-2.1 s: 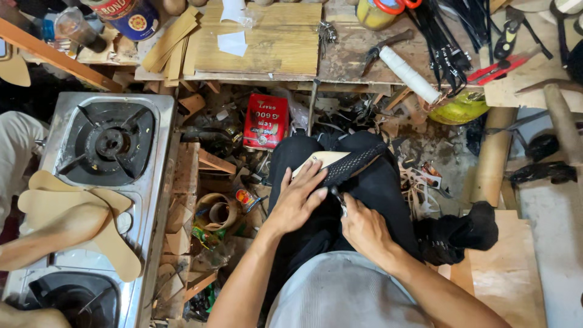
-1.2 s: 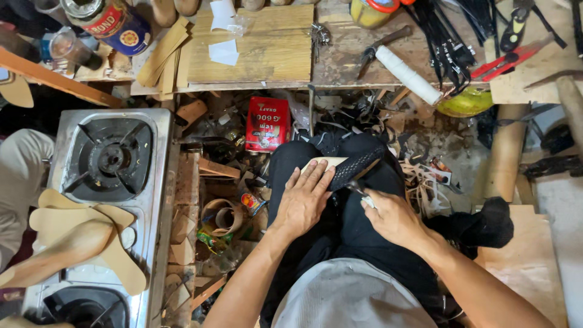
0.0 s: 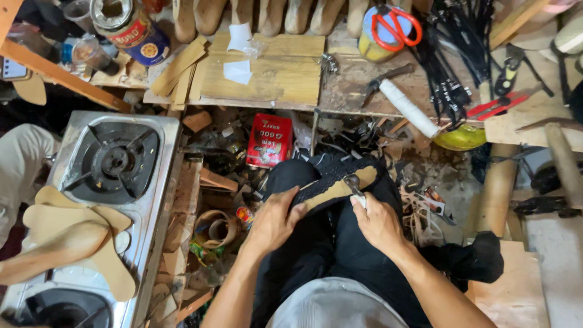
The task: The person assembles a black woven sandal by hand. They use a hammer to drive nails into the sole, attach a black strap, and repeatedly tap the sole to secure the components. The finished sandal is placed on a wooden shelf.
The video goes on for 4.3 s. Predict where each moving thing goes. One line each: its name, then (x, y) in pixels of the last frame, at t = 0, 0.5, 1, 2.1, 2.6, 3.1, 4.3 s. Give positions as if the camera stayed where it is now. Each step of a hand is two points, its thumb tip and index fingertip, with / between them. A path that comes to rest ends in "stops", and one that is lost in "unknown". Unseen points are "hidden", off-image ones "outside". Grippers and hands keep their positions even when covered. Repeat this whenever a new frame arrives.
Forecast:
black woven sandal on a wooden last: (335, 183) (324, 188) (315, 186) (339, 205) (307, 194) (293, 192) (330, 251)
metal pincers with white-wrapped handles: (359, 195) (334, 222) (329, 208) (339, 262) (344, 182) (314, 91) (361, 244)
left hand: (304, 205)/(299, 185) (282, 209)/(286, 191) (272, 209)/(276, 190) (305, 250)/(319, 217) (289, 227)/(274, 193) (270, 227)/(253, 191) (326, 197)/(335, 210)
right hand: (354, 200)/(359, 202) (328, 222)/(329, 215) (321, 212)/(323, 211) (349, 277)/(334, 247) (335, 191)/(332, 172) (306, 94)/(314, 72) (361, 247)/(353, 249)

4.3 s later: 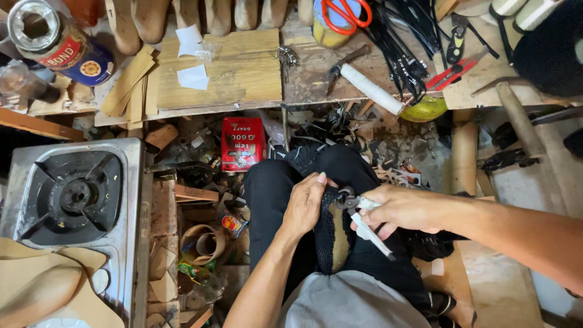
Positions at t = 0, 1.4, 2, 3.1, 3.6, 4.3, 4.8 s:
black woven sandal on a wooden last: (333, 230) (338, 252) (351, 247) (343, 250) (343, 249) (341, 251) (342, 254)
metal pincers with white-wrapped handles: (363, 217) (349, 230) (374, 231) (366, 219) (372, 221) (368, 223) (357, 225)
left hand: (319, 176)/(330, 188) (326, 202)/(328, 210) (355, 227)/(337, 183) (348, 224)/(342, 187) (351, 214)/(346, 185) (339, 213)/(342, 195) (338, 221)/(340, 196)
right hand: (364, 219)/(356, 223) (346, 237)/(355, 241) (373, 234)/(370, 237) (388, 232)/(368, 201) (374, 235)/(362, 207) (364, 231)/(364, 214) (355, 228)/(363, 226)

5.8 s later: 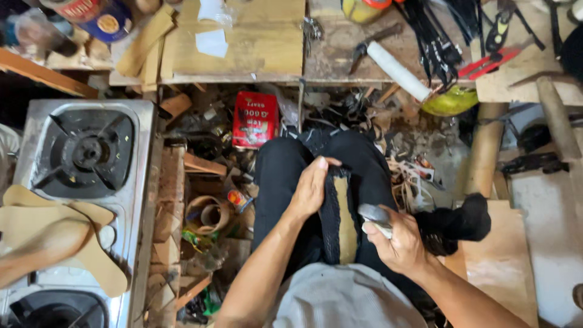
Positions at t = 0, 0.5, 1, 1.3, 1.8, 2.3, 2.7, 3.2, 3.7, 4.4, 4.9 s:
black woven sandal on a wooden last: (340, 216) (339, 219) (337, 219) (335, 223) (290, 197) (291, 227) (293, 225) (293, 208) (307, 214) (290, 209) (306, 224)
metal pincers with white-wrapped handles: (379, 222) (360, 199) (357, 208) (357, 208) (326, 204) (332, 224) (324, 221) (318, 210) (314, 228) (319, 242) (320, 244)
left hand: (323, 163)/(337, 168) (321, 163)/(335, 167) (316, 164)/(329, 167) (312, 167)/(325, 170) (275, 190)/(279, 171) (281, 228)/(284, 210) (280, 224)/(281, 204) (277, 210)/(274, 187) (288, 223)/(286, 204) (268, 216)/(269, 197) (295, 239)/(294, 218)
right hand: (363, 218)/(366, 206) (352, 204)/(364, 208) (346, 211)/(360, 208) (346, 213)/(359, 212) (322, 214)/(313, 213) (336, 234)/(318, 233) (326, 236)/(314, 208) (321, 226)/(304, 197) (322, 245)/(312, 214) (313, 257)/(309, 240) (322, 262)/(316, 234)

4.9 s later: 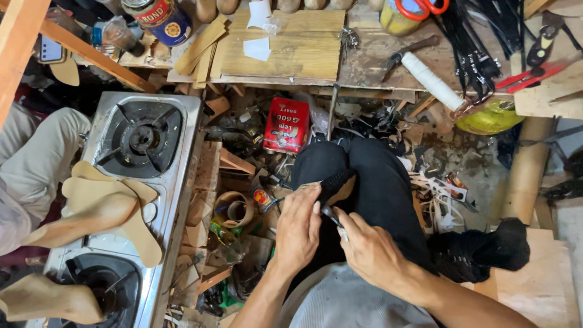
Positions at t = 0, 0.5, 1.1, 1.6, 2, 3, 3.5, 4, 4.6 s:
black woven sandal on a wooden last: (329, 194) (336, 207) (326, 187) (353, 139) (352, 126) (343, 127) (342, 139) (341, 144) (347, 152)
metal pincers with white-wrapped handles: (340, 228) (337, 241) (348, 232) (392, 238) (396, 242) stops
hammer with white-wrapped handle: (426, 77) (426, 77) (426, 77) (426, 77) (426, 77) (373, 181) (355, 181) (380, 201) (388, 182)
left hand: (317, 207)/(318, 188) (314, 219)/(318, 199) (295, 192)/(303, 178) (327, 160)/(317, 125) (328, 148)/(321, 115) (319, 149)/(304, 118) (317, 159)/(303, 131) (318, 165)/(302, 137) (325, 173)/(314, 141)
right hand: (341, 235)/(337, 209) (339, 246)/(328, 245) (351, 240)/(361, 239) (377, 223)/(373, 208) (342, 150)/(341, 140) (342, 149)/(343, 140) (336, 169)/(335, 147) (334, 171)/(337, 152) (371, 173)/(379, 161)

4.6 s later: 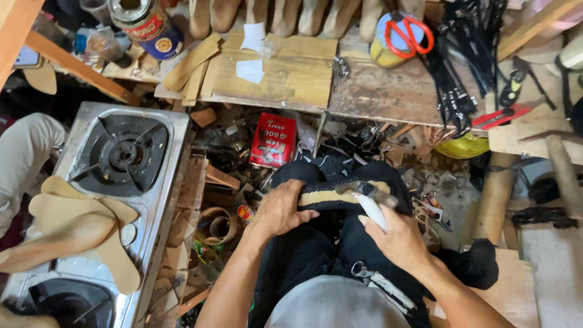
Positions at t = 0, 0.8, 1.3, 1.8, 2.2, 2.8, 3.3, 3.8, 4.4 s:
black woven sandal on a wooden last: (339, 195) (361, 189) (357, 186) (360, 183) (360, 186) (360, 199) (358, 196) (362, 195) (390, 201)
hammer with white-wrapped handle: (373, 211) (432, 241) (390, 213) (405, 209) (414, 223) (409, 253) (397, 165) (389, 104) (393, 101)
left hand: (316, 215)/(306, 181) (350, 205)/(350, 165) (346, 199)/(347, 161) (348, 199)/(349, 158) (360, 208)/(356, 165) (345, 219)/(345, 182) (344, 216)/(343, 179) (358, 222)/(346, 180) (403, 246)/(371, 196)
right hand: (363, 219)/(370, 206) (417, 215)/(425, 197) (403, 201)/(408, 201) (406, 205)/(411, 195) (414, 220)/(418, 216) (415, 246)/(428, 232) (410, 164)/(423, 146) (413, 101)/(419, 84) (485, 54)/(483, 51)

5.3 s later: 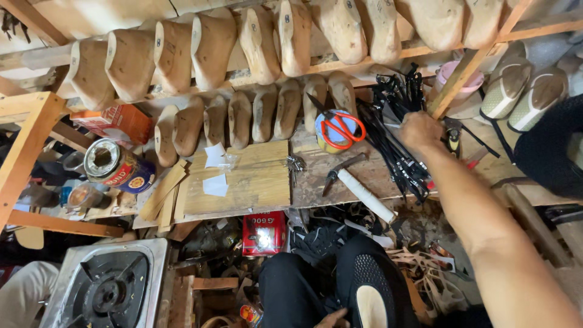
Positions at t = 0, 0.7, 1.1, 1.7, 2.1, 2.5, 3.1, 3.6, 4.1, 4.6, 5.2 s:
thin black strap: hidden hidden hidden (431, 122) (413, 148) (416, 139) (393, 170) (371, 212) (365, 250) (337, 264) (359, 307)
thin black strap: hidden hidden hidden hidden hidden hidden (420, 151) (394, 169) (397, 186) hidden hidden
left hand: (363, 321)/(352, 295) (363, 306)/(356, 285) (359, 294)/(353, 276) (353, 264)/(352, 249) (431, 172)/(429, 148) (431, 145)/(436, 139) (411, 176)/(424, 171) (384, 215)/(398, 210) (379, 253)/(393, 248) (308, 261)/(327, 253) (323, 278)/(335, 262)
right hand: (399, 121)/(401, 121) (380, 122)/(381, 129) (394, 112)/(401, 105) (416, 97)/(416, 95) (427, 140)/(412, 130) (440, 134)/(426, 119) (420, 136)/(411, 130) (394, 165)/(390, 145) (384, 163)/(380, 150) (392, 196)/(391, 186) (369, 304)/(357, 278)

